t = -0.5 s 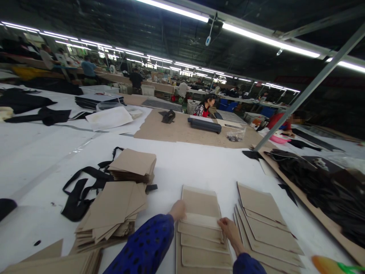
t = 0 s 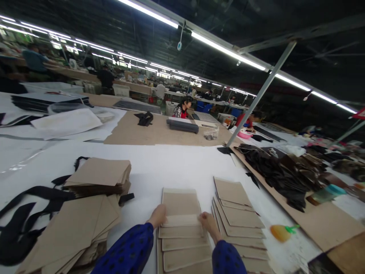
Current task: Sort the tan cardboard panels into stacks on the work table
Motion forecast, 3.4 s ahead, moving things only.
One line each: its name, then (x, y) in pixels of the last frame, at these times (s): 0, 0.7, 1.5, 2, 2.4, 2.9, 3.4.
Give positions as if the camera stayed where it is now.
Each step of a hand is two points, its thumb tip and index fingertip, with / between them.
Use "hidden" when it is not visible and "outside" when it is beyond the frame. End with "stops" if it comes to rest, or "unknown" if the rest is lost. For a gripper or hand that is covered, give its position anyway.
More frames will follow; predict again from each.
left hand: (169, 217)/(166, 214) (168, 217)/(166, 214) (168, 216)/(166, 214) (163, 220)/(163, 214) (164, 219)/(162, 213) (163, 221)/(161, 212) (164, 210)/(161, 212)

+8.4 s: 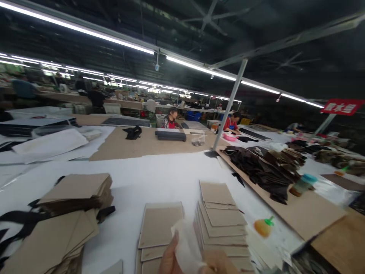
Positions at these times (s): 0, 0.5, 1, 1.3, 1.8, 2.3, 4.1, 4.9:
translucent white strip: (187, 245) (183, 252) (167, 246) (158, 235) (159, 230) (161, 236) stops
translucent white strip: hidden (105, 242) (123, 239) (133, 237) (116, 236) (116, 234) (112, 236) (114, 239)
left hand: (179, 231)/(194, 232) (122, 227)/(124, 229) unknown

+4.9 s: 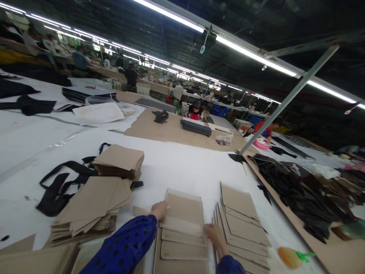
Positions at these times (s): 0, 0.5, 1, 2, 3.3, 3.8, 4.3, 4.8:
tan cardboard panel: (184, 212) (183, 212) (184, 212) (180, 218) hidden hidden (102, 258) (102, 258)
translucent white strip: (143, 211) hidden hidden hidden outside (8, 262) outside (174, 271)

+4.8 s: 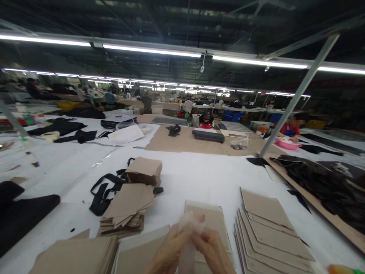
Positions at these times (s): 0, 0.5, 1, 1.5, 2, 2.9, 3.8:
tan cardboard panel: (210, 222) (210, 222) (210, 222) (210, 222) (210, 222) (210, 222) (207, 214)
translucent white strip: (188, 237) (198, 224) (207, 231) (205, 236) (204, 237) stops
left hand: (194, 223)/(201, 218) (203, 224)/(200, 218) (193, 220)/(193, 219) (190, 223)/(187, 225) (187, 228)/(184, 225) stops
right hand: (189, 230)/(186, 242) (201, 231)/(203, 236) (229, 232)/(232, 240) (225, 234)/(227, 241) (225, 235)/(225, 241) (225, 237)/(226, 243) (227, 240)/(228, 239)

